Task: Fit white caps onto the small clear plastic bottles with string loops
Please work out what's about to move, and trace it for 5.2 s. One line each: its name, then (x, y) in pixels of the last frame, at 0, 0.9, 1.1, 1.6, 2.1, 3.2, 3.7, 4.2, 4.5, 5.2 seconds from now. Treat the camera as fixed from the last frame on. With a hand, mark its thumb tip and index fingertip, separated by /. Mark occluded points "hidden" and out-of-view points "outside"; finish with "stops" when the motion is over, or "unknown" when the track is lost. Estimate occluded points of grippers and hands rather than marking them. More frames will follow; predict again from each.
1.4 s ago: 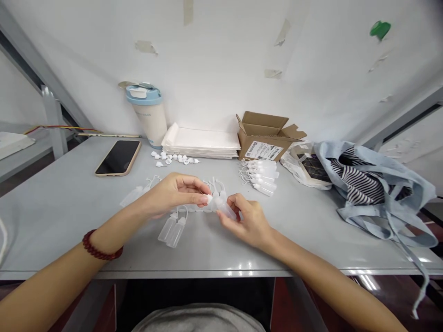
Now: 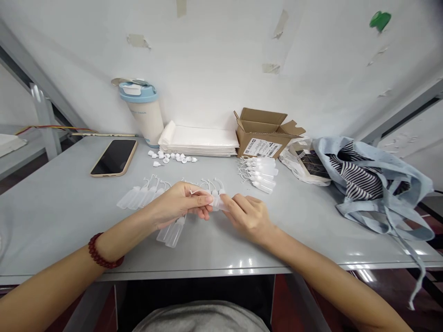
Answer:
small clear plastic bottle with loop: (221, 203) (223, 203) (223, 205) (221, 205) (219, 206) (225, 210) (226, 209) (223, 212) (223, 209) (223, 206)
small white cap: (213, 199) (213, 199) (213, 201) (213, 200) (212, 203) (215, 206) (215, 204) (216, 211) (215, 207) (215, 204)
left hand: (215, 200)/(214, 208) (217, 201)/(218, 202) (217, 206)/(217, 200) (217, 198)/(218, 202) (219, 199)/(209, 217) (218, 207)/(217, 214) (221, 206)/(215, 220) (220, 214)/(207, 230) (220, 211)/(210, 222) (217, 207)/(205, 222)
right hand: (225, 204)/(221, 198) (221, 208)/(220, 200) (220, 209)/(219, 201) (222, 206)/(221, 199) (226, 207)/(219, 202) (219, 216)/(222, 210) (218, 216)/(226, 217) (219, 219)/(239, 230) (222, 207)/(237, 222) (225, 200)/(228, 215)

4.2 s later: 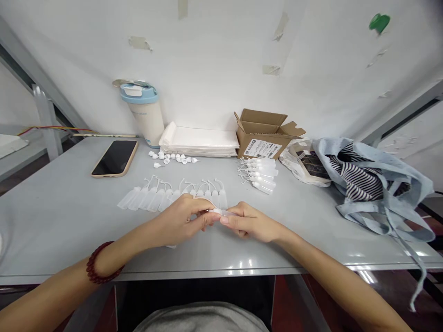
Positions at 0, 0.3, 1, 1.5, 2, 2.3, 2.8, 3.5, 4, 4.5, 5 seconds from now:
small clear plastic bottle with loop: (224, 213) (224, 209) (224, 206) (236, 187) (277, 173) (277, 176) (276, 181) (274, 191) stops
small clear plastic bottle with loop: (223, 199) (223, 199) (223, 199) (223, 199) (223, 199) (223, 199) (223, 199) (223, 199) (225, 198) (226, 193) (217, 209)
small white cap: (216, 211) (215, 208) (215, 204) (227, 185) (267, 171) hidden hidden hidden hidden hidden hidden
small white cap: (156, 165) (156, 165) (156, 165) (156, 165) (156, 165) (156, 165) (156, 165) (156, 166) (175, 167) (200, 189) (210, 198)
left hand: (220, 214)/(207, 230) (220, 212)/(210, 222) (218, 208)/(205, 222) (208, 194)/(201, 206) (167, 159)/(163, 169) (163, 161)/(161, 164) (157, 163)/(157, 164) (159, 169)/(160, 168) (181, 169)/(180, 165) (205, 190)/(205, 185) (215, 200)/(215, 196)
right hand: (220, 219)/(239, 231) (222, 207)/(237, 223) (225, 201)/(228, 215) (238, 184)/(235, 192) (267, 172)/(266, 172) (266, 175)/(270, 175) (247, 182)/(246, 186) (226, 200)/(228, 202) (224, 202)/(236, 210) (229, 198)/(237, 206) (224, 218)/(228, 221)

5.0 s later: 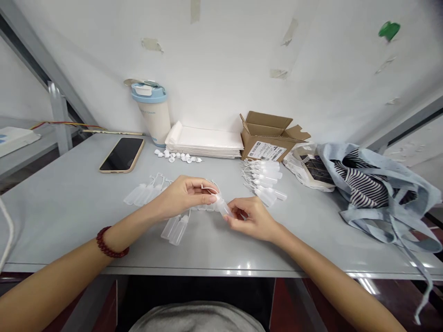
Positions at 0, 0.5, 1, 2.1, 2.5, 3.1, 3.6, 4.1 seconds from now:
small clear plastic bottle with loop: (224, 207) (225, 202) (227, 200) (225, 200) (228, 200) (227, 200) (230, 204) (230, 201)
left hand: (219, 200)/(219, 195) (218, 198)/(218, 194) (218, 194)/(217, 195) (220, 195)/(218, 199) (221, 199)/(212, 212) (221, 197)/(212, 211) (222, 203)/(209, 221) (220, 204)/(216, 212)
right hand: (227, 218)/(231, 221) (231, 206)/(226, 209) (230, 203)/(222, 203) (231, 201)/(224, 206) (234, 200)/(225, 203) (229, 208)/(223, 195) (233, 210)/(226, 204) (233, 205)/(225, 201)

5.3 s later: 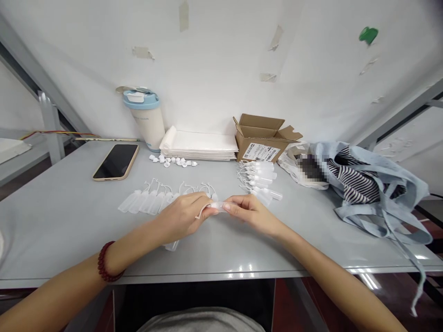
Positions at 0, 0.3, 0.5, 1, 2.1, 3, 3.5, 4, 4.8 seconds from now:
small clear plastic bottle with loop: (222, 207) (260, 187) (262, 199) stops
small clear plastic bottle with loop: (172, 245) (172, 245) (172, 245) (172, 245) (172, 245) (198, 231) (220, 186) (214, 199) (215, 198)
small white cap: (214, 206) (250, 185) (254, 191) (254, 191) (254, 191) (254, 191) hidden hidden hidden
small white cap: hidden hidden hidden hidden (158, 168) (176, 169) (202, 191) (208, 191) (208, 197)
left hand: (214, 210)/(209, 213) (190, 179)/(191, 180) (174, 168)/(176, 170) (164, 164)/(166, 165) (159, 170)/(159, 167) (178, 166)/(186, 164) (206, 190)/(206, 189) (212, 192)/(208, 188) (210, 200)/(205, 193)
right hand: (224, 205)/(225, 218) (253, 186)/(257, 193) (266, 183)/(273, 192) (265, 180)/(274, 184) (196, 232)/(202, 229) (199, 232)/(215, 242) (220, 190)/(217, 193) (216, 205)/(217, 205) (223, 204)/(213, 194)

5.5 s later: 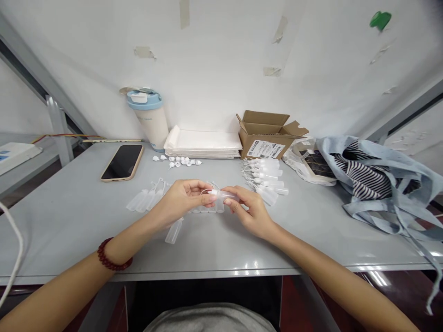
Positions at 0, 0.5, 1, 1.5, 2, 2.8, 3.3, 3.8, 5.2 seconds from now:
small clear plastic bottle with loop: (226, 196) (224, 198) (223, 199) (225, 198) (224, 198) (225, 199) (227, 198) (227, 199) (273, 191)
small white cap: (215, 193) (214, 196) (213, 198) (215, 197) (215, 197) (217, 199) (216, 198) (217, 199) (263, 185)
left hand: (217, 198)/(214, 193) (218, 198)/(217, 200) (215, 193)/(215, 199) (217, 202)/(218, 202) (216, 195)/(210, 211) (217, 204)/(217, 205) (218, 199)/(213, 213) (215, 202)/(216, 205) (167, 166)/(168, 165)
right hand: (227, 200)/(219, 194) (227, 203)/(219, 194) (225, 204)/(218, 196) (226, 202)/(218, 198) (225, 202)/(218, 194) (227, 193)/(227, 207) (225, 201)/(218, 195) (225, 198)/(220, 203) (266, 187)/(269, 185)

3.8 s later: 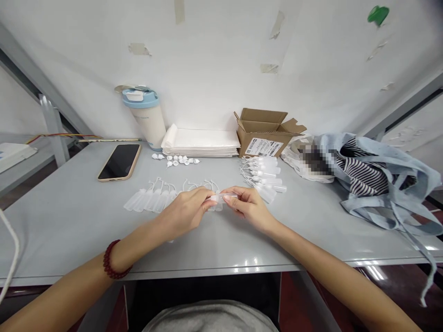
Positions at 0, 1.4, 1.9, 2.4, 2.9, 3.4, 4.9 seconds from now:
small clear plastic bottle with loop: (224, 197) (271, 189) (269, 190) stops
small clear plastic bottle with loop: (170, 232) (170, 232) (170, 232) (170, 232) (172, 228) (186, 206) (210, 187)
small white cap: (215, 197) (261, 183) hidden hidden hidden hidden hidden
small white cap: hidden hidden (170, 166) (177, 166) (176, 166) (174, 160) (204, 187)
left hand: (213, 201)/(214, 203) (165, 165)/(166, 164) (172, 168)/(175, 166) (178, 168)/(178, 166) (179, 169)/(178, 167) (176, 160)/(174, 159) (208, 185)/(203, 193)
right hand: (222, 197)/(218, 201) (264, 185)/(267, 183) (244, 185)/(247, 187) (200, 220)/(207, 229) (170, 229)/(187, 239) (192, 210)/(205, 220) (218, 190)/(214, 184)

